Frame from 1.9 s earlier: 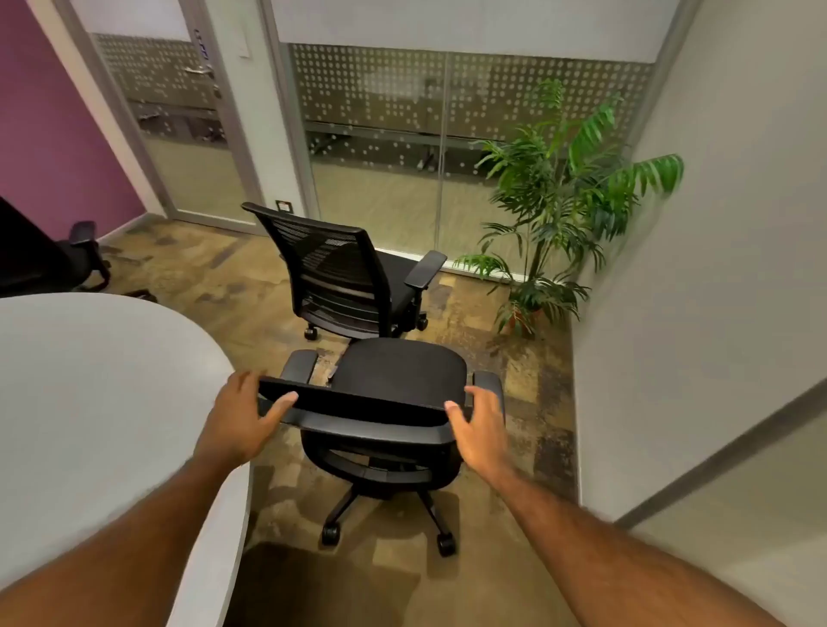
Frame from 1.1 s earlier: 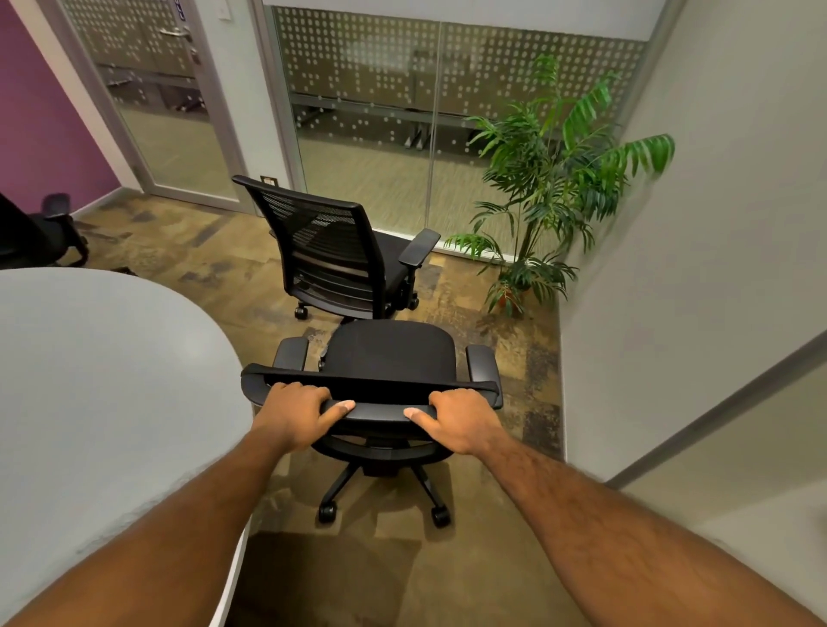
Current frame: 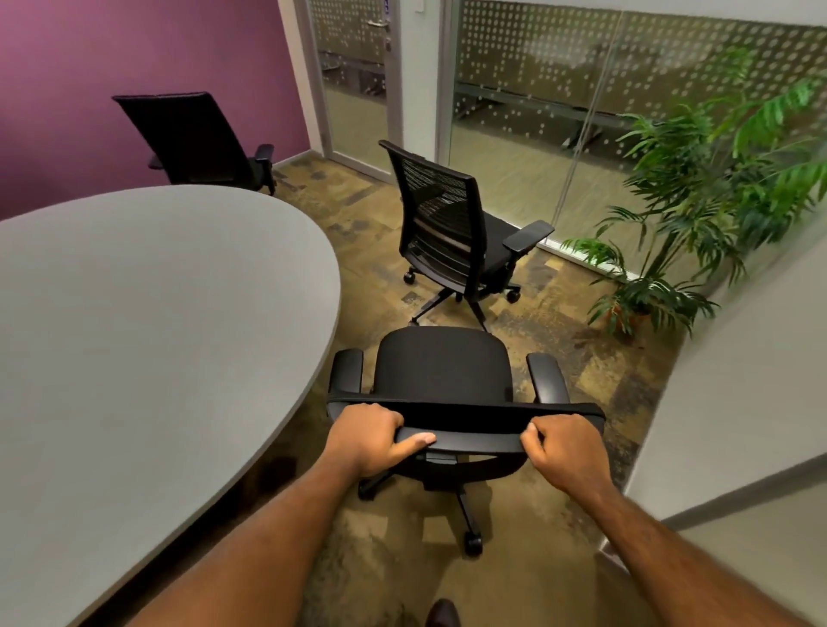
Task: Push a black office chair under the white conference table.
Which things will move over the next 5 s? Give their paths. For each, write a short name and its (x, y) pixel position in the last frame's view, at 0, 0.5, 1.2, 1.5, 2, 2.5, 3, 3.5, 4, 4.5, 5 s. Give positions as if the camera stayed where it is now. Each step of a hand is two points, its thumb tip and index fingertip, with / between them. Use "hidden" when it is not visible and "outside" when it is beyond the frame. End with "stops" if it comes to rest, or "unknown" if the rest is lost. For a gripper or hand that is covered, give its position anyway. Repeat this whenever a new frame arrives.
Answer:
black office chair with loop-top backrest: (446, 414) (441, 521) (448, 623) outside outside outside outside outside outside outside outside
left hand: (432, 434)/(383, 443) (445, 541)/(388, 555) outside outside outside outside outside outside outside outside outside
right hand: (530, 428)/(551, 450) (553, 504)/(583, 537) (556, 535)/(599, 569) (526, 533)/(568, 559) (428, 575)/(452, 575) outside outside outside outside outside outside

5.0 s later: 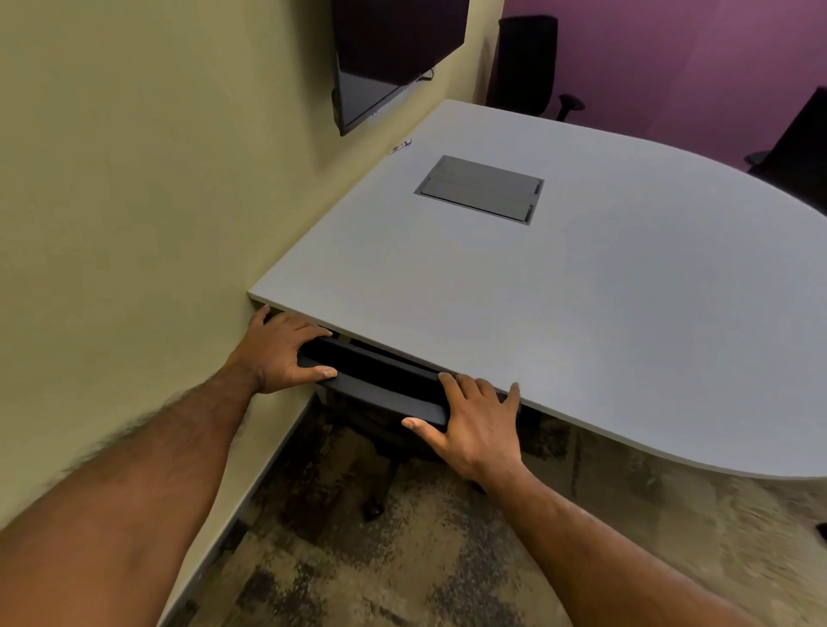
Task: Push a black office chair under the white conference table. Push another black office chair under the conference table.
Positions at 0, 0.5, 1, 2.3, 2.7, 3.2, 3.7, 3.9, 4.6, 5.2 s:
black office chair with loop-top backrest: (388, 407) (376, 398) (375, 389) (377, 381) stops
left hand: (330, 368)/(328, 332) (327, 333)/(321, 304) (330, 338)/(319, 300) (700, 593)/(708, 533) outside outside outside outside outside outside
right hand: (409, 413)/(443, 375) (400, 376)/(433, 349) (409, 378)/(430, 343) outside outside outside outside outside outside outside

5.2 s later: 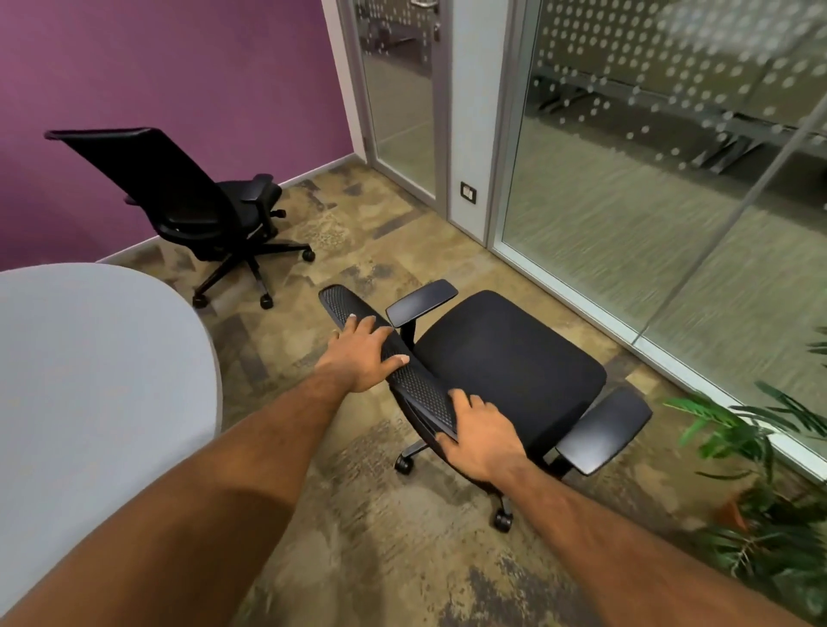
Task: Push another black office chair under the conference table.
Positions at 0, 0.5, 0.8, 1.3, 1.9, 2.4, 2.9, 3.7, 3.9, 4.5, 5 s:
black office chair with slatted mesh backrest: (465, 381) (473, 396) (470, 410) (446, 466) (399, 580) outside outside outside outside outside outside
left hand: (406, 355)/(386, 325) (403, 376)/(382, 359) (399, 407)/(377, 399) (362, 553)/(341, 501) outside outside outside outside outside outside unknown
right hand: (436, 432)/(452, 392) (484, 432)/(514, 416) (497, 457)/(523, 436) (483, 562)/(521, 541) outside outside outside outside outside outside outside

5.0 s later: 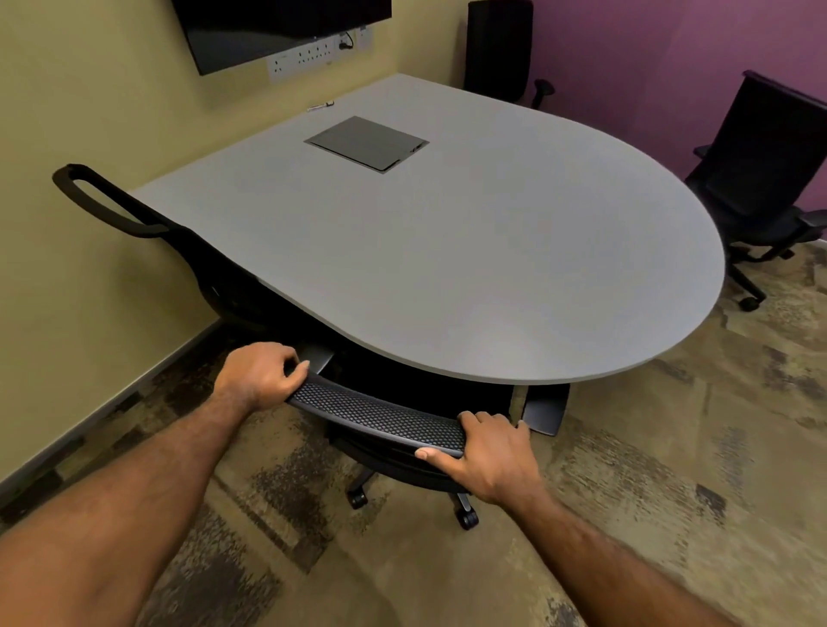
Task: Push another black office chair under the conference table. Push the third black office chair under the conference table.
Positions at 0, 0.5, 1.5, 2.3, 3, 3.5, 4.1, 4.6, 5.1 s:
black office chair with slatted mesh backrest: (407, 429) (404, 413) (409, 386) (408, 398) (424, 405) (424, 405) hidden hidden hidden
left hand: (308, 359)/(294, 369) (305, 334)/(297, 346) (318, 299)/(313, 308) (338, 318)/(324, 326) (517, 364)/(494, 348) (723, 394)/(675, 367) outside/(795, 354) outside outside
right hand: (419, 447)/(461, 425) (419, 425)/(457, 407) (427, 376)/(463, 375) (433, 393)/(467, 385) (639, 464)/(657, 434) outside outside outside outside

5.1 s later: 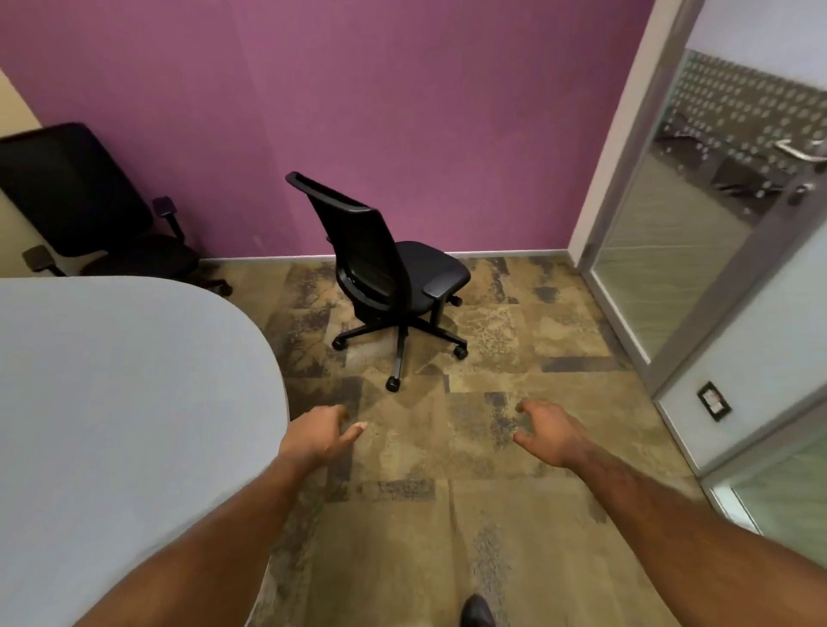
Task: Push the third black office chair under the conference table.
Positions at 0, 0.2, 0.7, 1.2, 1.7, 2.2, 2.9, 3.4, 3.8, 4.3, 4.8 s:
black office chair with loop-top backrest: (385, 274) (385, 274) (385, 274) (385, 266) (387, 267) (388, 266) (395, 269) (390, 270) (372, 272) (343, 275) (318, 280)
left hand: (366, 422)/(345, 421) (374, 363)/(354, 369) (350, 262)/(333, 254) (337, 203)/(329, 191) (350, 208)/(347, 204) (346, 203)/(339, 199) (362, 195)/(354, 204) (357, 197)/(347, 209) (350, 199)/(335, 213) (335, 202)/(311, 220) (326, 203)/(300, 223)
right hand: (512, 433)/(520, 411) (509, 370)/(514, 352) (444, 277)/(454, 267) (386, 219)/(397, 214) (368, 200)/(380, 198) (382, 199)/(392, 199) (395, 194)/(412, 204) (391, 196)/(406, 205) (383, 193)/(394, 202) (363, 190)/(374, 196) (344, 185)/(349, 192)

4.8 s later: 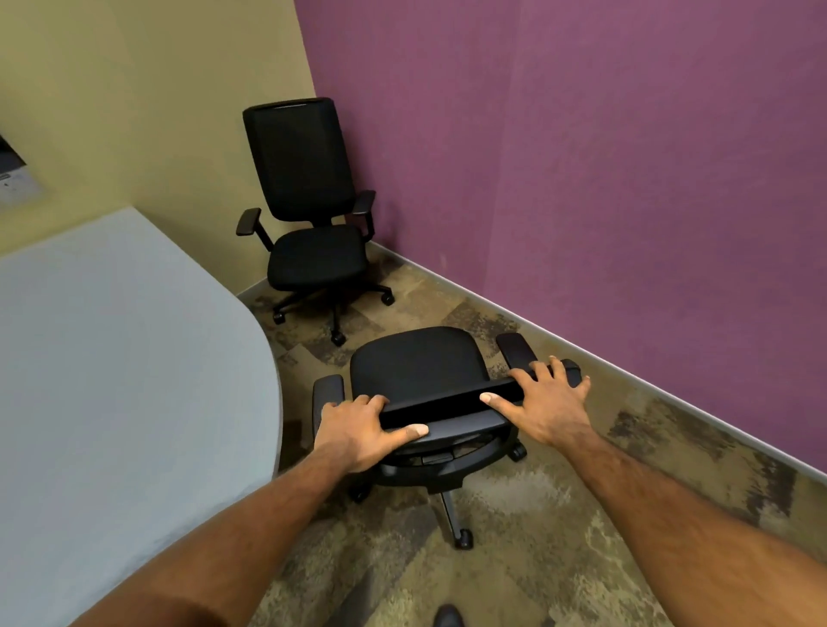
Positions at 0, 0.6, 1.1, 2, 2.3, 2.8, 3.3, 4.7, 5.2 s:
black office chair with loop-top backrest: (429, 414) (424, 356) (444, 343) (389, 319) (373, 314) (356, 297) (325, 301) (326, 306) (317, 315)
left hand: (422, 425)/(387, 401) (441, 373)/(402, 362) (475, 343)/(421, 346) (436, 304)/(388, 328) (413, 294)/(369, 322) (377, 275)/(339, 312) (344, 280)/(308, 319) (338, 300)/(295, 333) (324, 308)/(277, 340)
right hand: (486, 391)/(511, 370) (484, 331)/(491, 317) (495, 304)/(488, 293) (434, 265)/(423, 265) (406, 258)/(397, 263) (361, 248)/(348, 256) (321, 250)/(309, 260) (300, 262)/(290, 271) (286, 269)/(276, 278)

